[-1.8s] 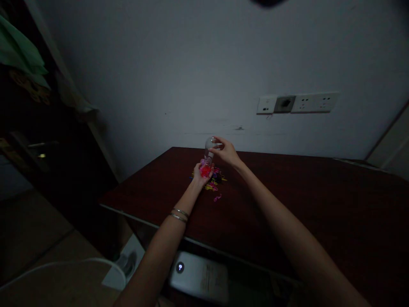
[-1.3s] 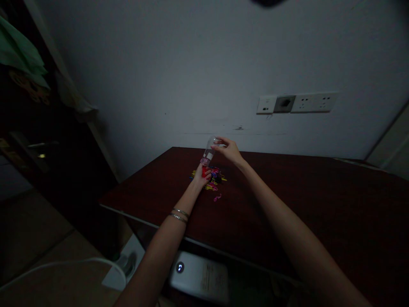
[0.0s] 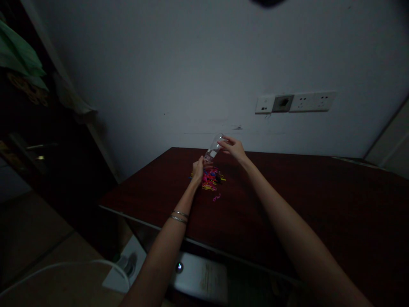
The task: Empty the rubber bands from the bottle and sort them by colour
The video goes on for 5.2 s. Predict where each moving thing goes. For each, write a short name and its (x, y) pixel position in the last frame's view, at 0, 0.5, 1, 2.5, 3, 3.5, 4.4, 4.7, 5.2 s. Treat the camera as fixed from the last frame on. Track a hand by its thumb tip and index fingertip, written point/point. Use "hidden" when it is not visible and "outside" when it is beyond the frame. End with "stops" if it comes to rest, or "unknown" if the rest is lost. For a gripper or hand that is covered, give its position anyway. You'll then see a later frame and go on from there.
clear plastic bottle: (214, 148) (217, 149) (224, 152) (220, 151) (217, 152) (222, 150) stops
pink bottle cap: hidden (203, 162) (203, 162) (207, 151) (206, 151) (211, 140) stops
left hand: (203, 156)/(209, 160) (200, 157)/(200, 154) (205, 161)/(200, 154) (206, 146)/(208, 152) (207, 146)/(207, 154) (208, 135)/(214, 140) (214, 139)/(215, 139) stops
right hand: (218, 142)/(220, 137) (225, 141)/(228, 139) (233, 146)/(235, 147) (224, 158)/(223, 149) (226, 159)/(217, 155) (220, 157)/(223, 150) (216, 160)/(219, 153) (217, 160)/(223, 151) (218, 160)/(223, 151)

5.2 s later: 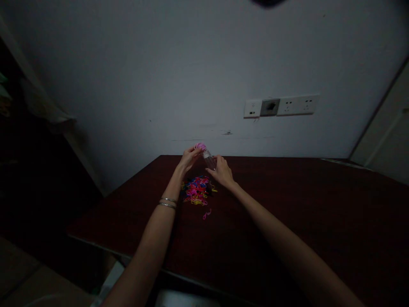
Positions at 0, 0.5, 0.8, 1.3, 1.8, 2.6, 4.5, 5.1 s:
clear plastic bottle: (210, 160) (202, 162) (205, 160) (202, 164) (207, 164) (208, 165) (206, 164) (205, 161)
left hand: (201, 149)/(202, 146) (202, 144)/(206, 145) (198, 145)/(200, 144) (203, 148)/(205, 144) (202, 153)/(203, 148) (190, 151)/(195, 148) (192, 154)/(194, 150) (195, 172)/(198, 171)
right hand: (207, 170)/(212, 159) (201, 172)/(202, 163) (203, 169)/(205, 161) (202, 175)/(203, 166) (205, 172)/(206, 165) (205, 170)/(208, 162) (206, 173)/(213, 159) (200, 195)/(197, 173)

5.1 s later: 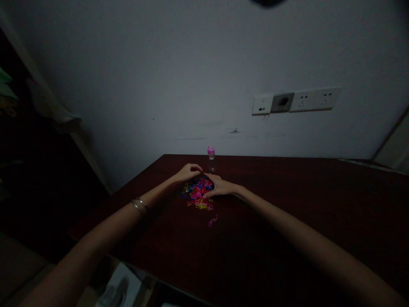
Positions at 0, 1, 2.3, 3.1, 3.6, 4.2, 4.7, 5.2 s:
bunch of colourful rubber bands: (199, 192) (200, 192) (198, 193) (199, 193) (199, 194) (207, 195) (196, 189) (199, 198)
left hand: (200, 174)/(203, 172) (197, 194)/(199, 187) (191, 179)/(195, 173) (193, 187)/(195, 187) (190, 170)/(191, 170) (197, 190)/(201, 190) (222, 217)/(233, 212) (194, 183)/(200, 183)
right hand: (205, 198)/(201, 174) (203, 193)/(200, 187) (200, 179)/(198, 172) (205, 189)/(200, 185) (202, 179)/(198, 173) (212, 178)/(209, 177) (220, 180)/(216, 179) (202, 193)/(198, 181)

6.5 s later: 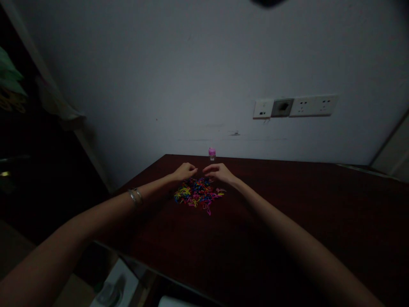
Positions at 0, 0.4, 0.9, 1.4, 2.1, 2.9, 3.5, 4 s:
bunch of colourful rubber bands: (199, 193) (193, 185) (197, 194) (194, 191) stops
left hand: (198, 170)/(195, 176) (222, 202)/(225, 197) (217, 192)/(216, 195) (244, 183)/(242, 178) (246, 185)/(243, 179) (238, 184)/(238, 179) (236, 183)/(235, 180) (231, 178)/(236, 175)
right hand: (207, 176)/(203, 173) (227, 178)/(224, 177) (250, 181)/(246, 181) (279, 184)/(274, 179) (281, 189)/(276, 183) (282, 192)/(277, 185) (282, 192)/(277, 185) (243, 202)/(246, 180)

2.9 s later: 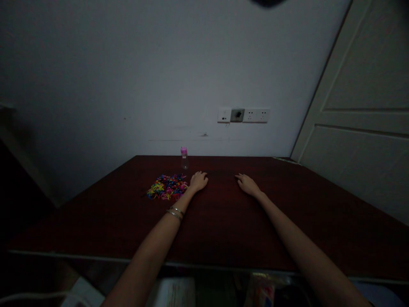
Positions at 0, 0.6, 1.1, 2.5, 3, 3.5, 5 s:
bunch of colourful rubber bands: (167, 188) (167, 188) (167, 188) (167, 186) (179, 173) (217, 170) (222, 179)
left hand: (206, 178)/(207, 174) (205, 178)/(204, 175) (200, 172)/(204, 170) (168, 186)/(168, 184) (180, 173)/(178, 175) (214, 169)/(213, 171) (142, 192)/(147, 190)
right hand: (238, 181)/(236, 176) (238, 181)/(235, 176) (209, 191)/(212, 173) (169, 188)/(169, 183) (181, 175)/(181, 174) (218, 171)/(217, 169) (185, 185)/(184, 179)

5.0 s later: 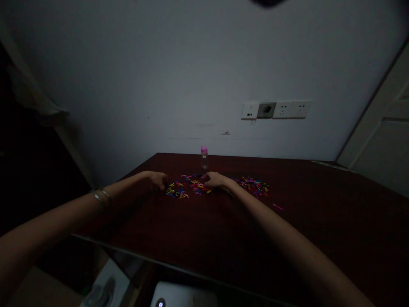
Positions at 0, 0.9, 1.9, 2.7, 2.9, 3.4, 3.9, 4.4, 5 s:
left hand: (163, 189)/(168, 187) (183, 176)/(184, 175) (197, 178)/(205, 177) unknown
right hand: (205, 185)/(204, 179) (204, 176)/(202, 175) (207, 177)/(208, 178) (197, 185)/(196, 180) (192, 195)/(192, 182) (194, 186)/(194, 183) (208, 178)/(210, 179) (242, 174)/(242, 171) (215, 194)/(212, 185)

